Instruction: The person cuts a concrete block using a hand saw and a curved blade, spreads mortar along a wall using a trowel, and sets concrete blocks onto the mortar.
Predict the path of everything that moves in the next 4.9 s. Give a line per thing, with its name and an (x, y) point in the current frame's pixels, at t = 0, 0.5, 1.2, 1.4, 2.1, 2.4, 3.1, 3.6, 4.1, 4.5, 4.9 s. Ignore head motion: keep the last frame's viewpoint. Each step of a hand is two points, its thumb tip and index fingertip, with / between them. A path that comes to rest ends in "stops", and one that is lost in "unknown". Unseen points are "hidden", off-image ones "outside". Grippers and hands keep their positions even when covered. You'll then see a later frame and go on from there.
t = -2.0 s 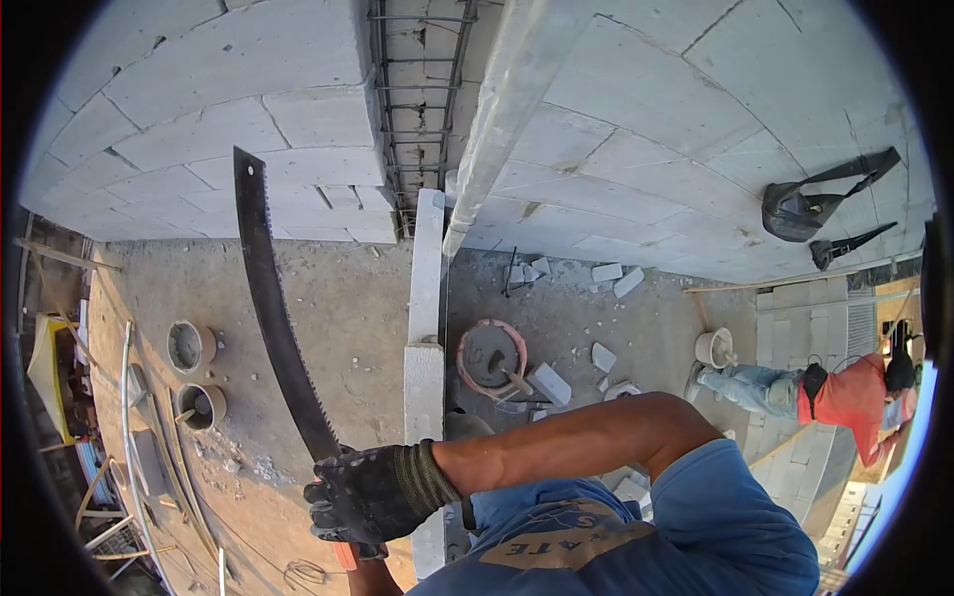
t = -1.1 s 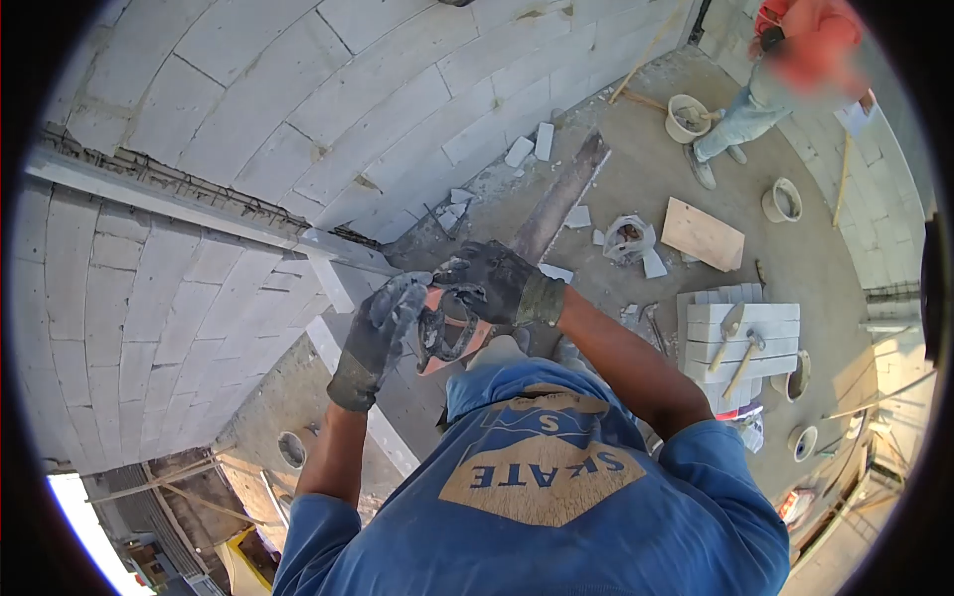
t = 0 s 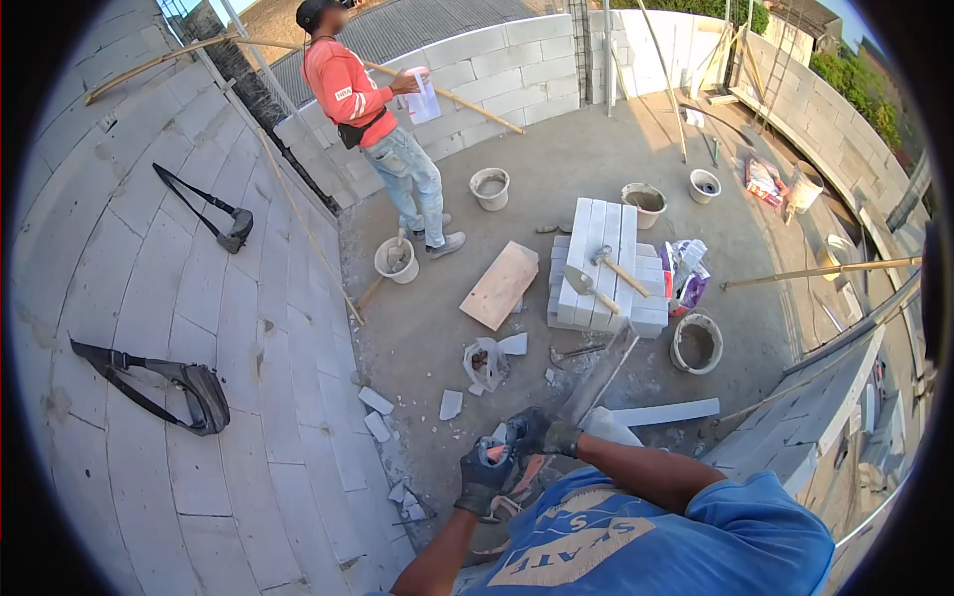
hand saw with orange handle: (581, 399) (550, 326) (533, 309) (530, 311) (531, 294) (567, 293) (613, 384) (611, 399) (627, 406) (615, 412) (615, 413)
trowel with wooden handle: (589, 288) (589, 288) (589, 288) (588, 278) (621, 261) stops
long white concrete block: (663, 413) (663, 413) (663, 413) (663, 413) (663, 413) (663, 413) (662, 414) (638, 407) stops
left hand: (511, 449)/(495, 450) (513, 368)/(511, 375) (508, 328)/(506, 335) (502, 330)/(503, 336) (508, 312)/(502, 316) (523, 304)/(524, 292) (581, 364)/(572, 366) (589, 370)/(580, 371) (600, 391)/(597, 393) stops
right hand: (512, 449)/(516, 444) (583, 292)/(582, 285) (593, 292)/(605, 283) (600, 290)/(604, 285) (635, 261)/(647, 259) (685, 394)/(687, 398) (653, 413)/(662, 431) (639, 417)/(642, 418) (615, 477)/(610, 476) (589, 473)/(590, 475) (586, 471)/(589, 472)

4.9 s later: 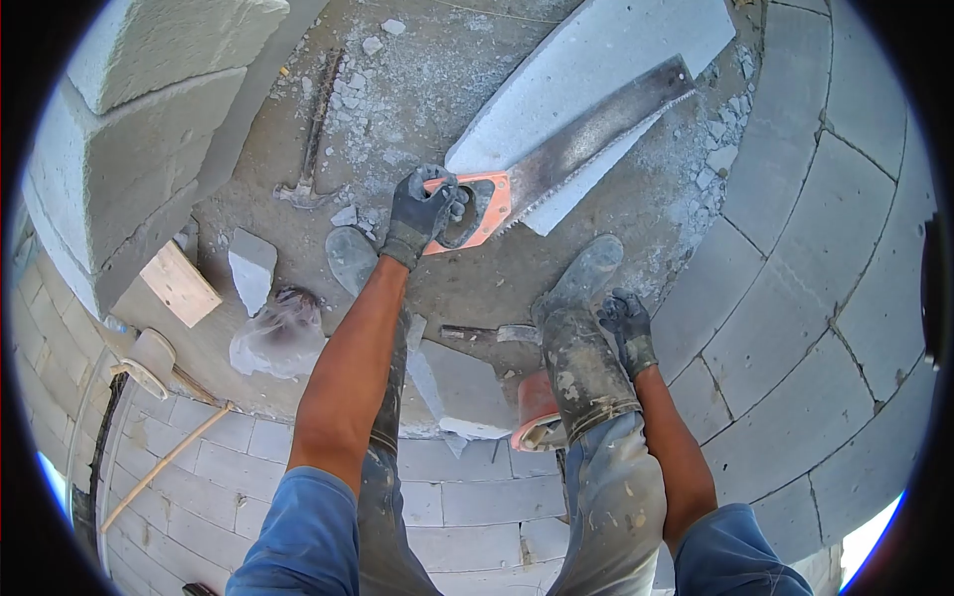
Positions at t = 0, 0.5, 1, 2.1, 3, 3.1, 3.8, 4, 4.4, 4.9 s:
hand saw with orange handle: (555, 161) (592, 145) (575, 148) (600, 125) (539, 179) (554, 178) (622, 119) (619, 99) (622, 93) (616, 98)
curved sickle blade: (510, 334) (510, 334) (510, 334) (510, 334) (510, 334) (511, 334) (509, 361) (589, 343) (676, 10) (666, 16)
right hand: (610, 305)/(614, 292) (600, 301)/(605, 290) (599, 300)/(603, 289) (603, 292)/(605, 281) (505, 336)/(504, 337) (490, 332)/(487, 332) (509, 376)/(510, 378) (641, 442)/(640, 397) (744, 81)/(744, 71) (726, 82)/(724, 73)

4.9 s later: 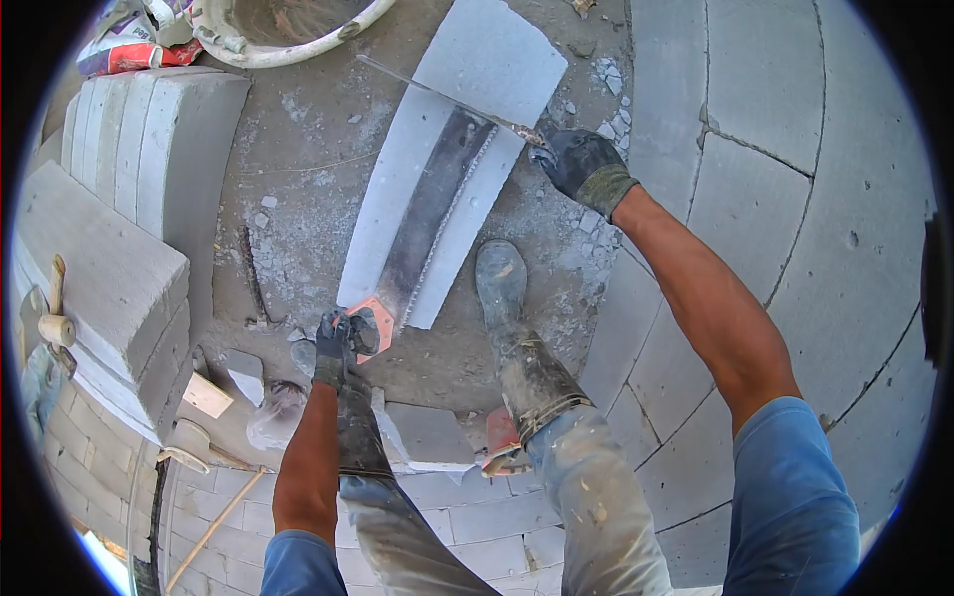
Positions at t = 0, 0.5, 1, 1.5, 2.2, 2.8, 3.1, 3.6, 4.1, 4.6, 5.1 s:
hand saw with orange handle: (425, 226) (415, 232) (306, 216) (318, 292) stops
long white concrete block: (444, 156) (444, 156) (444, 156) (432, 185) (434, 250) (433, 239) stops
curved sickle blade: (462, 104) (568, 161) (589, 226) (561, 254) (526, 289) (506, 310) (500, 308) (498, 253) (499, 225) (517, 310) (496, 223)
left hand: (345, 315)/(347, 315) (335, 321)/(337, 317) (246, 287)/(246, 291) (380, 297)/(385, 285) (424, 282)/(404, 253) unknown
right hand: (537, 153)/(544, 135) (626, 239)/(637, 228) (586, 318)/(593, 312) (534, 51)/(529, 52) (510, 345)/(513, 338) (502, 367)/(504, 363) (495, 364)/(500, 361) (493, 312)/(502, 305) (496, 284)/(508, 280) (506, 370)/(511, 361) (495, 283)/(512, 273)

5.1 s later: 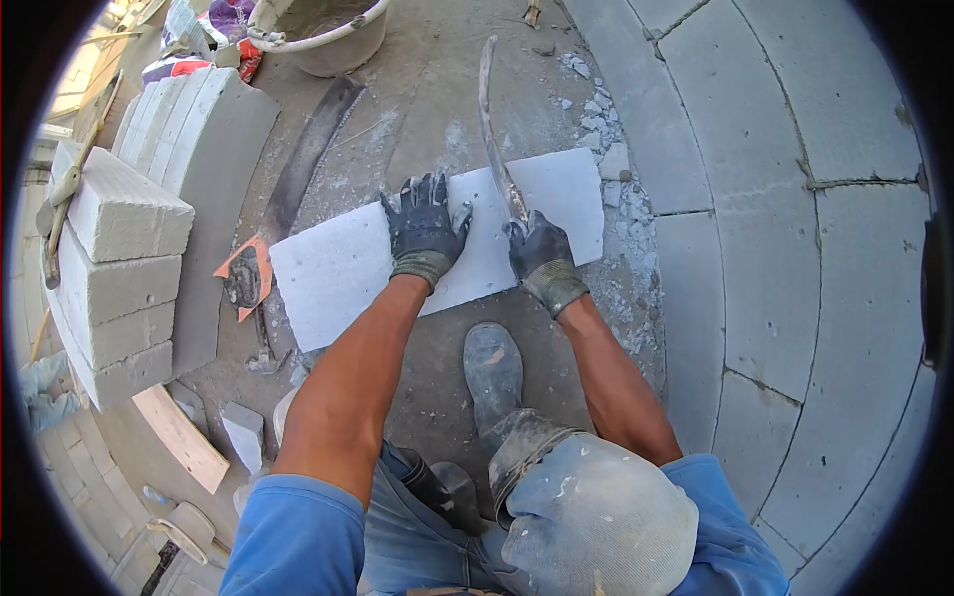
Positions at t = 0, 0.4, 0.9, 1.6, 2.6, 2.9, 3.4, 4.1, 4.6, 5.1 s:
long white concrete block: (444, 246) (444, 246) (452, 239) (451, 239) (443, 197) (445, 196) (444, 197) (446, 196) (437, 196) (453, 244)
curved sickle blade: (492, 146) (511, 188) (578, 231) (647, 107) (584, 70) (594, 101) (526, 154) (520, 121) (646, 118) (618, 126)
left hand: (464, 208)/(439, 173) (464, 209)/(439, 173) (399, 228)/(346, 206) (257, 282)/(266, 298) (252, 221)/(249, 244) (249, 220)/(247, 245) (249, 219)/(247, 245) (247, 219)/(245, 243) (231, 262)/(253, 240) (270, 265)/(294, 250)
right hand: (511, 225)/(530, 222) (528, 279)/(539, 273) (568, 320)/(576, 317) (617, 207)/(621, 201) (563, 226)/(574, 214) (562, 258)/(572, 244) (552, 283)/(564, 274) (544, 243)/(553, 242) (603, 189)/(612, 175) (603, 205)/(612, 197)

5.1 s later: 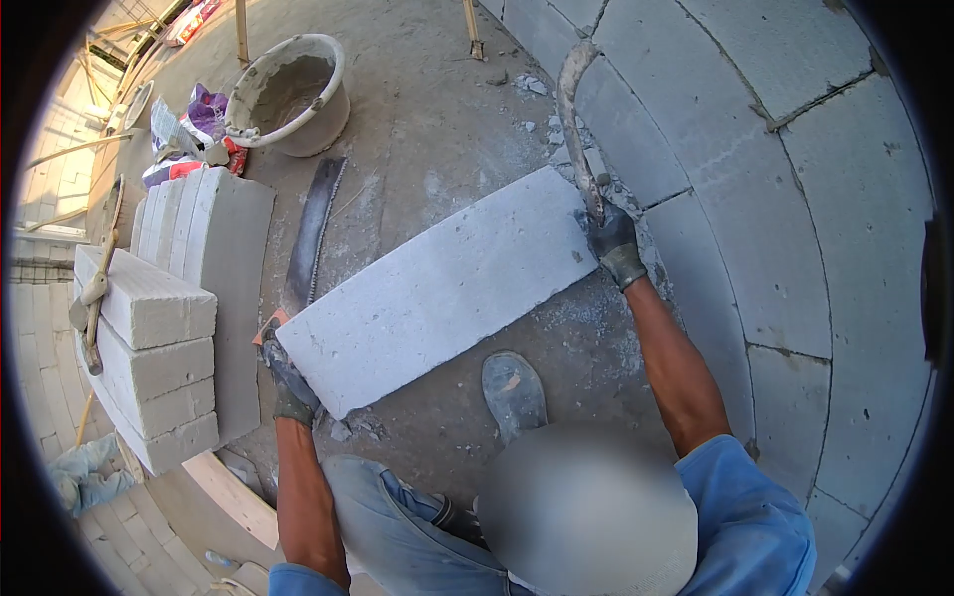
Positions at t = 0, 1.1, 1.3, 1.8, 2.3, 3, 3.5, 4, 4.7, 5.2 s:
long white concrete block: (440, 288) (466, 287) (464, 286) (465, 284) (464, 286) (466, 285) (438, 293) (424, 278) (435, 287) (429, 288)
curved sickle blade: (572, 134) (508, 230) (572, 163) (495, 222) (501, 187) (495, 212) (611, 98) (605, 127) (499, 264) (470, 229)
left hand: (286, 335)/(305, 318) (293, 340)/(274, 327) (292, 338)/(291, 356) (292, 339)/(289, 351) (292, 338)/(272, 332) (288, 340)/(290, 360) (342, 389)/(338, 359) (302, 372)/(314, 351) (310, 352)/(315, 343) (310, 352)/(310, 344)
right hand: (579, 215)/(588, 205) (553, 355)/(561, 344) (568, 352)/(574, 332) (553, 329)/(559, 313) (537, 324)/(550, 319) (549, 335)/(560, 327) (601, 179)/(610, 201) (597, 208)/(594, 212) (549, 342)/(556, 328) (513, 298)/(529, 287)

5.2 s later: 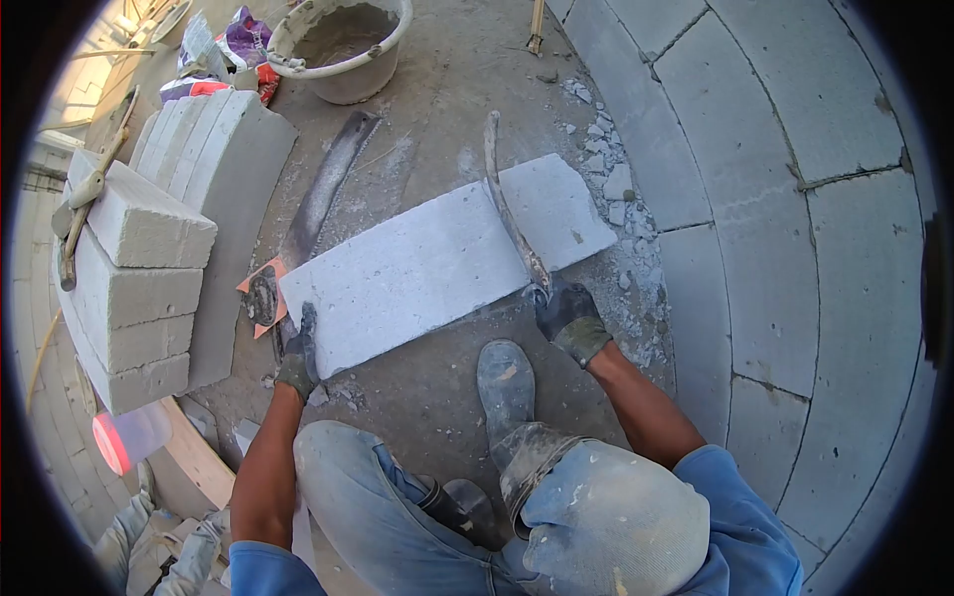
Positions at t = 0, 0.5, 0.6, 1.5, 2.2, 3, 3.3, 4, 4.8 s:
long white concrete block: (444, 262) (408, 283) (398, 287) (365, 326) (359, 328) (361, 330) (363, 327) (373, 345) (431, 293)
curved sickle blade: (505, 212) (527, 165) (513, 170) (445, 226) (445, 188) (453, 196) (461, 243) (457, 226) (532, 223)
left hand: (309, 305)/(306, 298) (307, 320)/(312, 312) (297, 320)/(307, 313) (294, 394)/(301, 381) (305, 366)/(310, 357) (306, 368)/(311, 359) (307, 372)/(312, 363) (272, 436)/(280, 419) (325, 396)/(353, 396)
right hand: (536, 288)/(550, 281) (550, 273)/(561, 263) (545, 279)/(557, 269) (503, 322)/(511, 300) (524, 315)/(531, 280) (514, 287)/(525, 282) (510, 303)/(519, 293) (519, 281)/(529, 271) (386, 283)/(412, 254)

